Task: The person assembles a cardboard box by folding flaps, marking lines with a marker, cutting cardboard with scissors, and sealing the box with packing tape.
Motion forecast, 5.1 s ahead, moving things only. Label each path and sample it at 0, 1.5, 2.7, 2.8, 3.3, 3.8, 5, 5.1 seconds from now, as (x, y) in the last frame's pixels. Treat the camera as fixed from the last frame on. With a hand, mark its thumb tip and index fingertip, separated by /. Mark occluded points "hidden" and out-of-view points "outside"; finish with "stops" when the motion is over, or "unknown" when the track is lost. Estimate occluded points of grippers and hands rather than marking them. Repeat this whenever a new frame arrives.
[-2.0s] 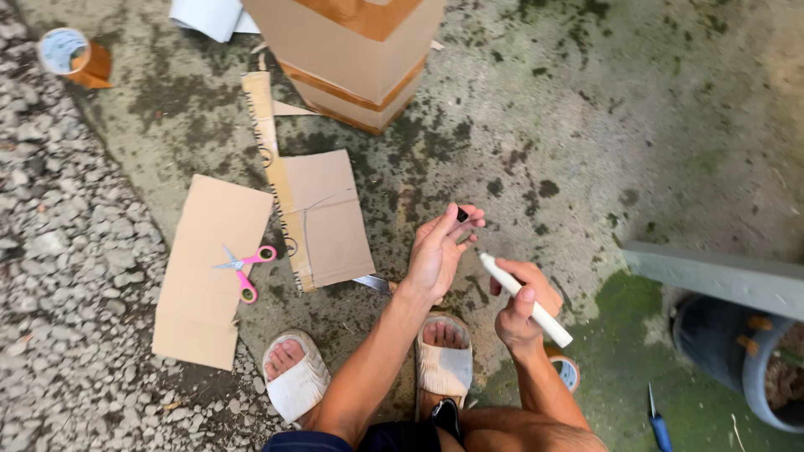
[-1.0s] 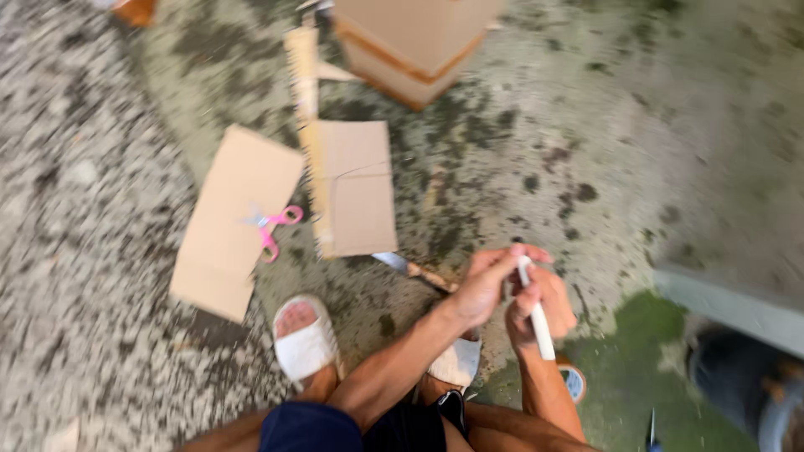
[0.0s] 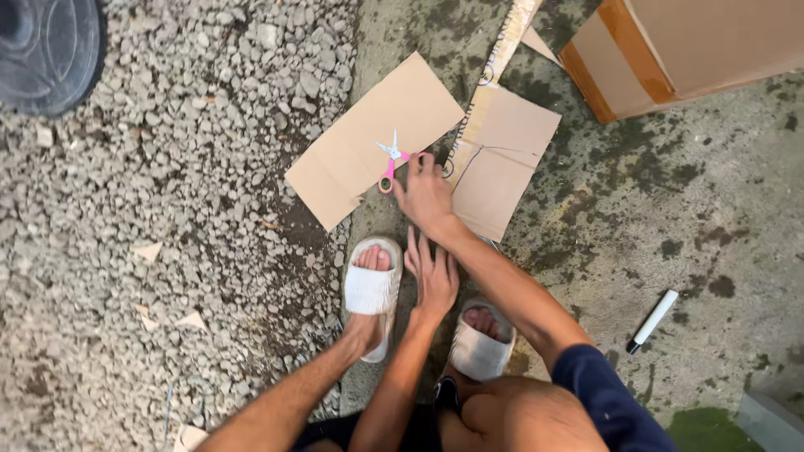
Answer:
pink-handled scissors: (394, 159) (525, 296) (508, 274) stops
cardboard piece with yellow printed tape strip: (495, 153) (528, 166) (528, 171) (527, 172) (531, 174) (534, 174) (529, 183) (528, 185)
left hand: (453, 254)/(443, 232) (494, 227)/(494, 232) (501, 237)/(501, 243) (501, 237)/(501, 243) (502, 238)/(502, 244) (503, 241)/(503, 246) (503, 232)/(501, 241) (503, 231)/(501, 239)
right hand: (394, 182)/(416, 161) (527, 307)/(516, 284) (498, 287)/(490, 280) stops

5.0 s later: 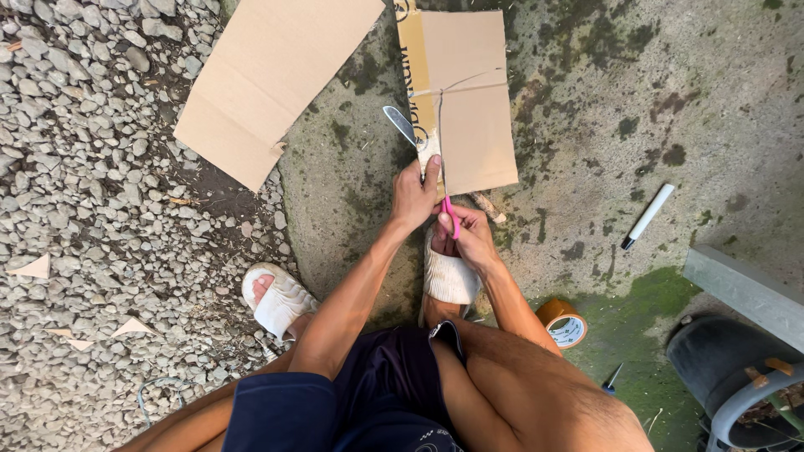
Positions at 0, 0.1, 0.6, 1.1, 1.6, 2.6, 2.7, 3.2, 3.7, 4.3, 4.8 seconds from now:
pink-handled scissors: (447, 205) (447, 206) (444, 211) (442, 212) (445, 208) (454, 207) (454, 207) (460, 208) (463, 206) (467, 200) (450, 214)
cardboard piece with yellow printed tape strip: (459, 94) (458, 96) (453, 102) (453, 101) (456, 108) (464, 102) (464, 100) (477, 102) (484, 104) (482, 103) (475, 119)
left hand: (437, 159)/(437, 167) (437, 158)/(437, 165) (426, 146)/(423, 159) (425, 150)/(425, 163) (427, 152)/(423, 174) (436, 156)/(436, 165) (436, 155)/(438, 165) (444, 160)/(443, 175) (448, 166)/(449, 174) (451, 167)/(452, 175) (429, 144)/(436, 172)
right hand: (441, 217)/(431, 214) (440, 217)/(431, 215) (436, 225)/(430, 217) (437, 224)/(425, 224) (437, 219)/(432, 227) (445, 221)/(445, 226) (445, 221)/(445, 227) (450, 224)/(449, 227) (459, 221)/(454, 221) (458, 214)/(461, 198) (442, 241)/(448, 223)

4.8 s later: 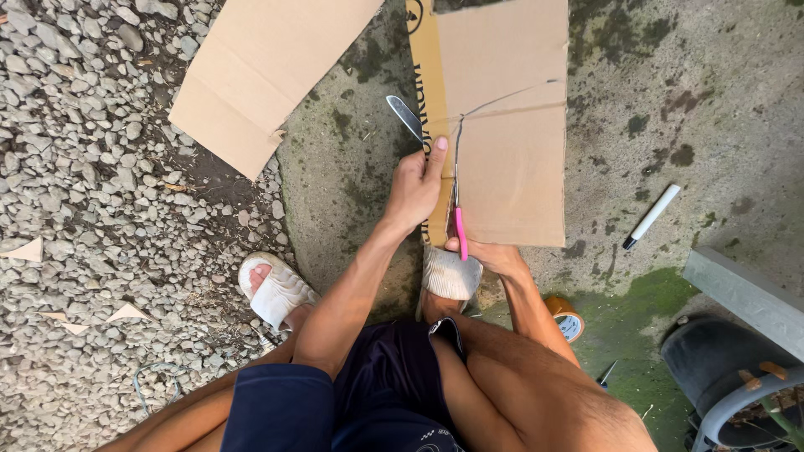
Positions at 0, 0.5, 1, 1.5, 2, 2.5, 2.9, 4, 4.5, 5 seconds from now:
pink-handled scissors: (459, 216) (464, 297) (479, 223) (459, 224) (460, 211) (462, 212) (461, 211) (450, 228) (449, 218) (454, 218)
cardboard piece with yellow printed tape strip: (490, 119) (433, 85) (474, 113) (472, 109) (473, 102) (488, 115) (490, 122) (475, 140) (467, 134) (481, 145)
left hand: (441, 144)/(447, 173) (388, 123)/(397, 158) (429, 141)/(425, 176) (433, 143)/(424, 188) (434, 149)/(429, 188) (448, 158)/(435, 191) (450, 163)/(439, 191) (445, 159)/(440, 173) (444, 156)/(436, 179) (453, 164)/(441, 186)
right hand: (449, 243)/(455, 225) (456, 323)/(454, 292) (466, 247)/(474, 232) (455, 245)/(457, 234) (453, 235)/(447, 214) (454, 233)/(448, 213) (453, 230)/(447, 211) (435, 250)/(447, 252) (434, 238)/(444, 240) (435, 236)/(446, 238)

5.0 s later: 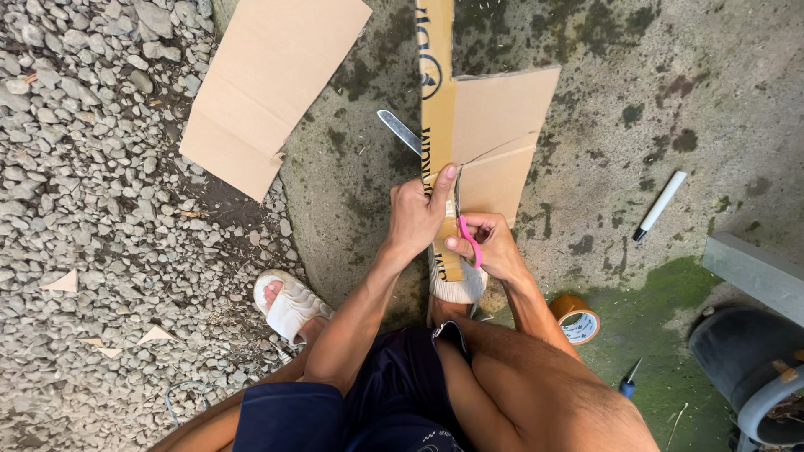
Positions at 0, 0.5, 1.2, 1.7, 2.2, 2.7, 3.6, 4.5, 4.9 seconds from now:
pink-handled scissors: (461, 222) (453, 229) (460, 227) (464, 224) (470, 220) (465, 240) (473, 193) (488, 265) (499, 267)
cardboard piece with yellow printed tape strip: (477, 148) (456, 152) (464, 155) (476, 162) (464, 159) (449, 136) (464, 143) (467, 155) (462, 160)
left hand: (451, 169)/(443, 192) (437, 159)/(434, 188) (441, 160)/(436, 197) (455, 171)/(447, 198) (432, 170)/(448, 177) (438, 171)/(447, 197) (458, 200)/(466, 216) (443, 191)/(443, 179) (441, 195)/(440, 184)
right hand: (443, 241)/(455, 243) (435, 245)/(452, 250) (437, 245)/(450, 244) (440, 246)/(446, 227) (465, 250)/(451, 236) (448, 250)/(448, 227) (464, 246)/(458, 231) (466, 336)/(459, 314) (451, 369)/(454, 339)

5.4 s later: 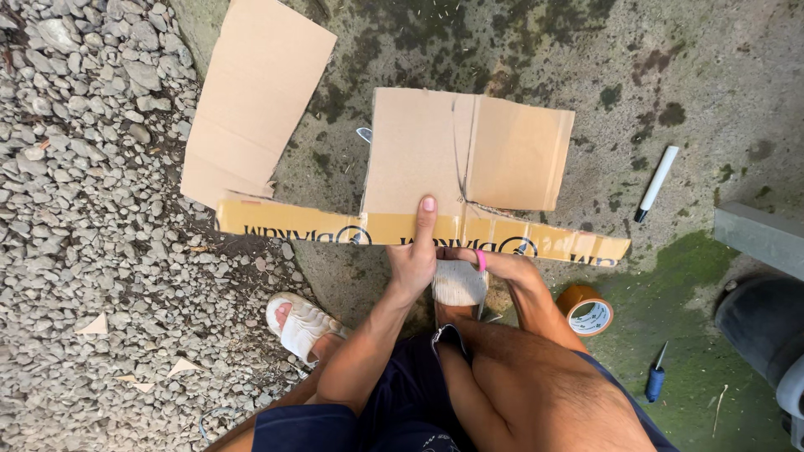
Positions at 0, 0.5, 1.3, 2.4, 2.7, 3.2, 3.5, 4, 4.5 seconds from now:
pink-handled scissors: (479, 257) (484, 258) (565, 285) (473, 251) (467, 230) (469, 229) (472, 228) stops
cardboard piece with yellow printed tape strip: (455, 169) (460, 165) (389, 192) (453, 148) (449, 150) (449, 144) (452, 142) (458, 145) (457, 147)
left hand: (427, 205)/(429, 191) (433, 202)/(441, 212) (380, 181)/(366, 170) (459, 184)/(454, 178) (458, 186)/(454, 178) (456, 188)/(451, 176) (458, 186)/(455, 178) (460, 188)/(457, 179) (461, 191)/(459, 184)
right hand: (445, 360)/(457, 344) (446, 360)/(467, 357) (541, 304)/(542, 295) (454, 264)/(458, 268) (451, 240)/(449, 244) (451, 243)/(456, 248) (453, 242)/(458, 248) (454, 237)/(456, 237) (456, 234)/(461, 237)

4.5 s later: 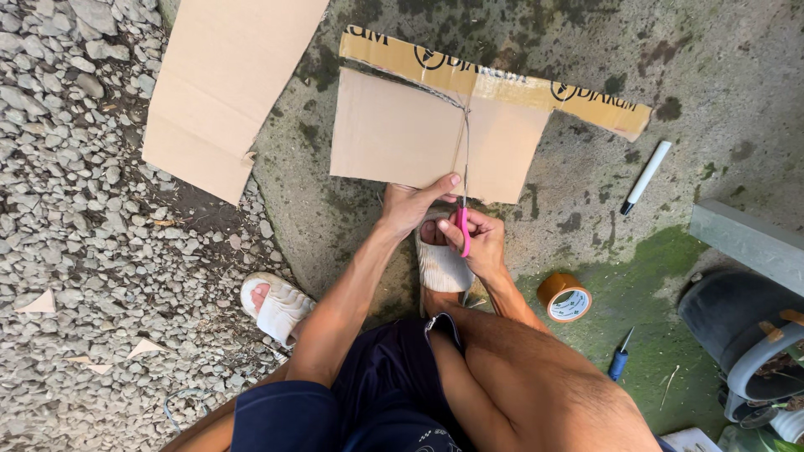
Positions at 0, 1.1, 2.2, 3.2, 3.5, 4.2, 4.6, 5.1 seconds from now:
pink-handled scissors: (464, 213) (473, 209) (483, 208) (492, 202) (487, 201) (480, 208) (519, 235) (510, 217)
cardboard piece with yellow printed tape strip: (450, 128) (459, 133) (469, 140) (472, 150) (467, 150) (459, 135) (399, 111) (390, 133)
left hand: (451, 176)/(450, 168) (460, 191)/(460, 187) (468, 199)/(468, 195) (470, 211)/(472, 198) (463, 208)/(463, 199) (428, 185)/(430, 171) (395, 154)/(401, 153) (371, 176)/(367, 171)
right hand: (444, 222)/(448, 225) (456, 224)/(453, 210) (462, 223)/(470, 205) (473, 216)/(481, 209) (470, 223)/(481, 204) (465, 243)/(467, 201) (514, 264)/(534, 203) (440, 138)/(448, 106)

